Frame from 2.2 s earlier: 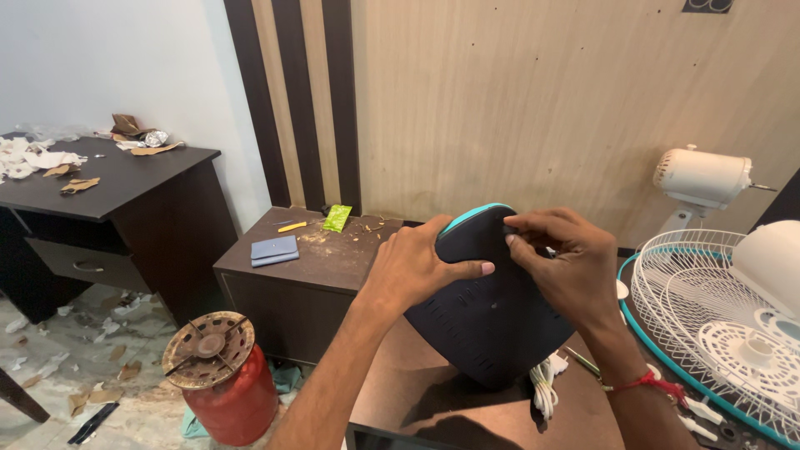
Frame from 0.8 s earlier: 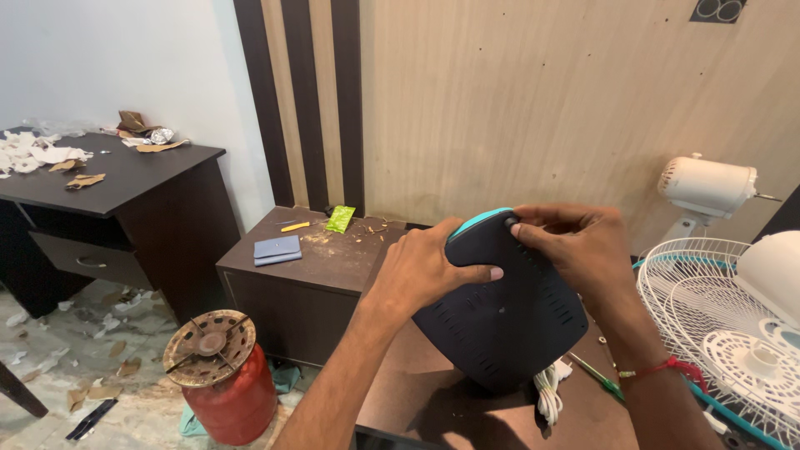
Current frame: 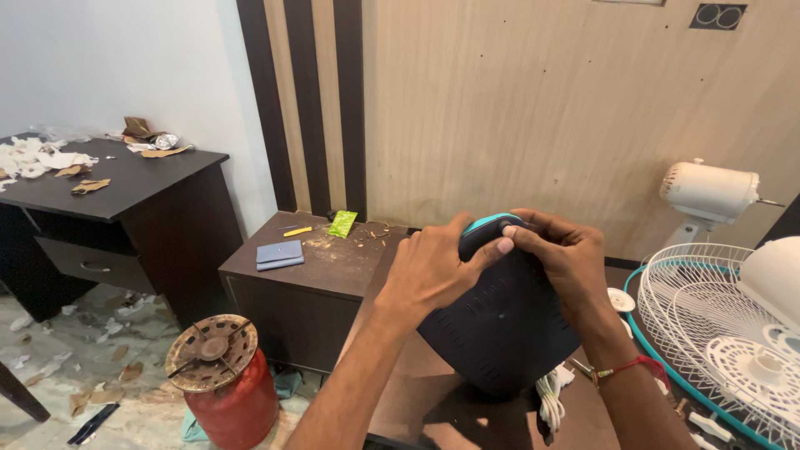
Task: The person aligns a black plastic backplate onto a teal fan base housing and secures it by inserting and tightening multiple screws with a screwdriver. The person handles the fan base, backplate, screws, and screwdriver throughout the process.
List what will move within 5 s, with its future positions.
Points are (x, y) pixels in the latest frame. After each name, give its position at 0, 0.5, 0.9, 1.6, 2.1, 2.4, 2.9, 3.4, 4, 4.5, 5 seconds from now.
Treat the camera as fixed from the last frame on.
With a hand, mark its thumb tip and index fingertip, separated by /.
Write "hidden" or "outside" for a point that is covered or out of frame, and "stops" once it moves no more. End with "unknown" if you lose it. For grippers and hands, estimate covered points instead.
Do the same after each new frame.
green screwdriver: (586, 371) (586, 371) (586, 371) (609, 392) (635, 312) (585, 282) (553, 266) (553, 263) (553, 255) (555, 257) (549, 263)
left hand: (509, 247)/(471, 245) (503, 240)/(467, 246) (502, 238)/(468, 245) (503, 240)/(468, 244) (502, 240)/(469, 242) (503, 240)/(474, 237) (505, 240)/(475, 237) (506, 241)/(475, 240) (507, 241)/(476, 237) (501, 229)/(469, 250) (501, 230)/(466, 252)
right hand: (513, 233)/(511, 217) (515, 238)/(516, 218) (538, 242)/(550, 213) (618, 402)/(608, 375) (632, 318)/(635, 300) (587, 296)/(582, 267) (550, 273)/(550, 244) (546, 267)/(548, 245) (542, 257)/(545, 244) (539, 246)/(539, 232) (534, 263)/(541, 246)

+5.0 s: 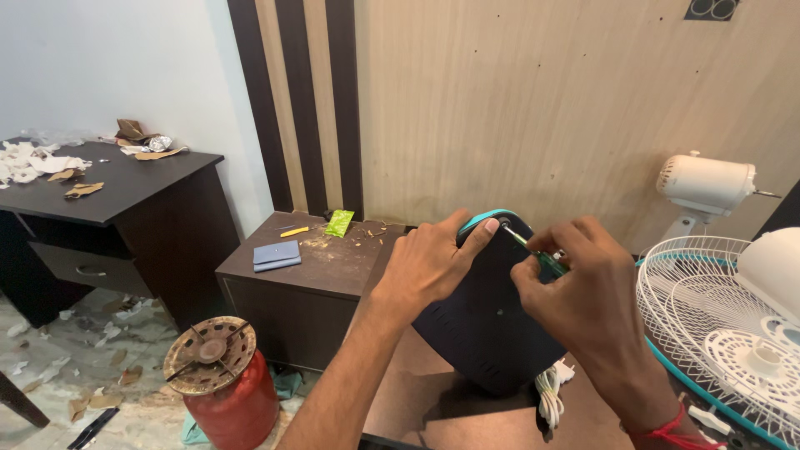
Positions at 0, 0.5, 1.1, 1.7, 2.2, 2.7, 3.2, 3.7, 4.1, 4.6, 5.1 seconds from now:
left hand: (496, 225)/(462, 249) (494, 225)/(461, 247) (494, 225)/(460, 250) (491, 224)/(458, 247) (504, 240)/(467, 248) stops
right hand: (529, 258)/(536, 240) (522, 238)/(532, 222) (533, 249)/(554, 222) (540, 262)/(558, 249) (535, 252)/(556, 256) (543, 253)/(575, 272) (545, 264)/(562, 249) (540, 266)/(557, 251) (548, 262)/(571, 251) (532, 264)/(563, 259) (527, 261)/(564, 255)

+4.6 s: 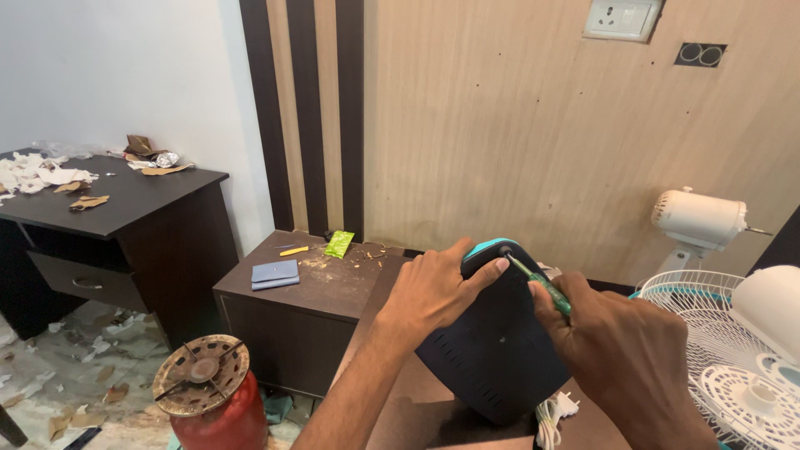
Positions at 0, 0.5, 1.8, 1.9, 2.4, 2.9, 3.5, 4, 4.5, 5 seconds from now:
green screwdriver: (544, 286) (539, 278) (548, 280) (546, 281) (536, 274) (541, 278) (556, 282) (650, 312) (583, 321) (581, 316)
screw with black rubber foot: (505, 251) (504, 251) (505, 249) (504, 249) (502, 249) (501, 249) (524, 250) stops
left hand: (506, 265)/(467, 278) (505, 265)/(468, 277) (505, 261)/(466, 275) (506, 261)/(468, 275) (504, 263)/(466, 277) (503, 262)/(465, 277) (506, 266)/(472, 267) (492, 260)/(452, 281) (448, 322)/(463, 250) (440, 320)/(434, 252)
right hand: (536, 292)/(565, 288) (530, 289)/(566, 285) (539, 286)/(565, 288) (534, 281)/(565, 297) (532, 289)/(555, 283) (533, 288)/(554, 286) (548, 281)/(557, 284) (623, 302)/(629, 338) (573, 332)/(584, 325) (574, 323)/(587, 318)

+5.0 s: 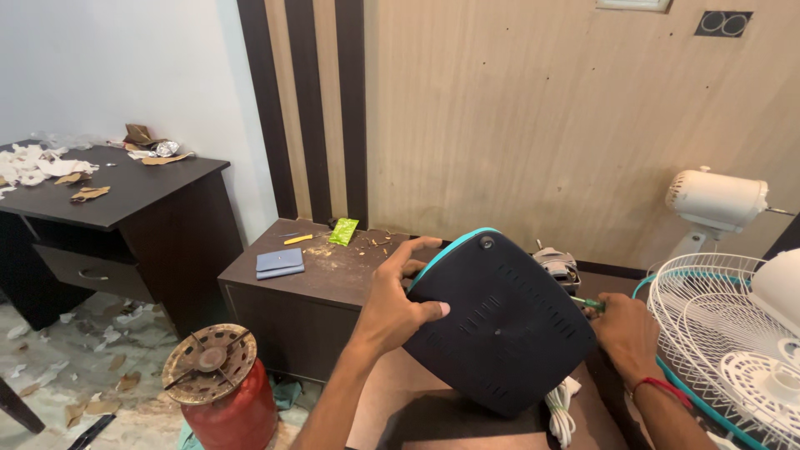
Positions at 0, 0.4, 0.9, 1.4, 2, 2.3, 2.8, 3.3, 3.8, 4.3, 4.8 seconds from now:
teal fan base with black backplate: (498, 324) (498, 325) (511, 323) (522, 321) (523, 304) (524, 294) stops
green screwdriver: (591, 305) (590, 298) (685, 300) (699, 331) (586, 379) (554, 376) (526, 377) (534, 373) (536, 369) (544, 362) (522, 361)
screw with black rubber foot: hidden hidden hidden (593, 282) (508, 322) (487, 315) (462, 314) (464, 313) (455, 314) stops
left hand: (446, 313)/(439, 243) (450, 311)/(439, 252) (467, 295)/(443, 264) (482, 327)/(437, 264) (474, 342)/(453, 298) (471, 338)/(431, 279) (471, 336)/(433, 284) (468, 332)/(427, 281) (469, 332)/(429, 281) (474, 334)/(433, 282) (475, 336)/(437, 283)
right hand: (584, 312)/(598, 306) (587, 308)/(597, 314) (627, 272)/(645, 296) (616, 294)/(640, 328) (514, 336)/(546, 369) (489, 322)/(528, 358) (467, 317)/(504, 353) (468, 323)/(502, 361) (466, 318)/(498, 357) (474, 315)/(505, 353) (469, 319)/(505, 350)

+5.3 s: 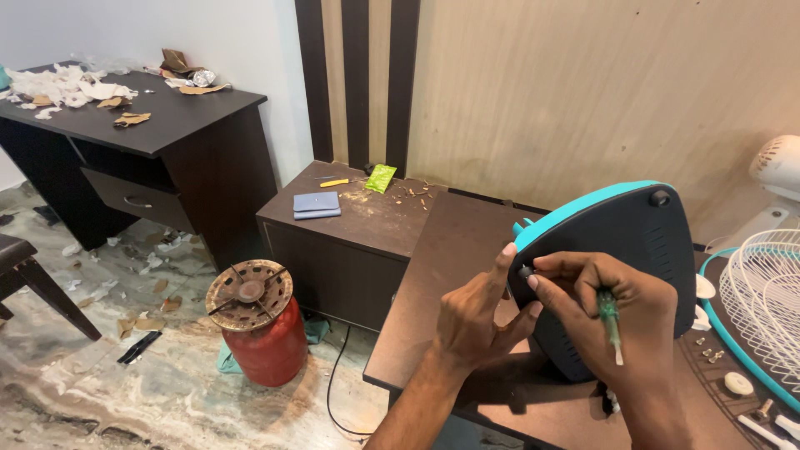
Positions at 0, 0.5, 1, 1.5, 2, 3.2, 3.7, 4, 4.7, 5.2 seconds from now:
green screwdriver: (610, 320) (584, 334) (612, 322) (626, 315) (631, 312) (621, 297) (576, 290) (583, 277) (582, 304) (582, 302)
screw with black rubber foot: (525, 271) (522, 273) (522, 274) (525, 269) (525, 266) (509, 269) stops
left hand: (540, 303)/(503, 242) (535, 300)/(501, 241) (536, 302)/(502, 243) (537, 300)/(503, 242) (538, 301)/(506, 242) (511, 275)/(502, 253) stops
right hand: (542, 281)/(585, 312) (535, 281)/(573, 315) (535, 281)/(577, 314) (541, 275)/(580, 309) (539, 271)/(585, 304) (632, 293)/(603, 330) (560, 300)/(596, 276) (590, 296)/(601, 274) (576, 305)/(602, 295) (578, 303)/(599, 291)

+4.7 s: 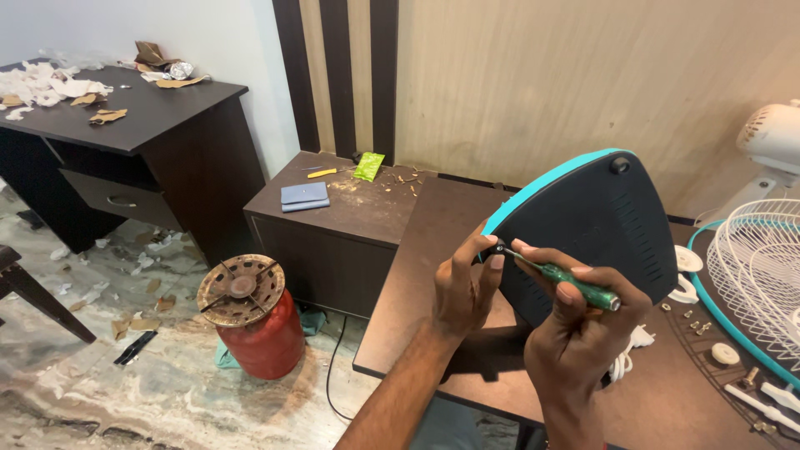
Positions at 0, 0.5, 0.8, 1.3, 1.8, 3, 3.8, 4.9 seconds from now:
green screwdriver: (565, 280) (565, 278) (561, 277) (550, 291) (537, 307) (545, 294) stops
right hand: (560, 281)/(585, 270) (561, 279)/(583, 266) (555, 277)/(580, 266) (525, 276)/(596, 292) (524, 295)/(556, 294) (542, 303)/(599, 320) (536, 305)/(589, 330) (537, 312)/(581, 334)

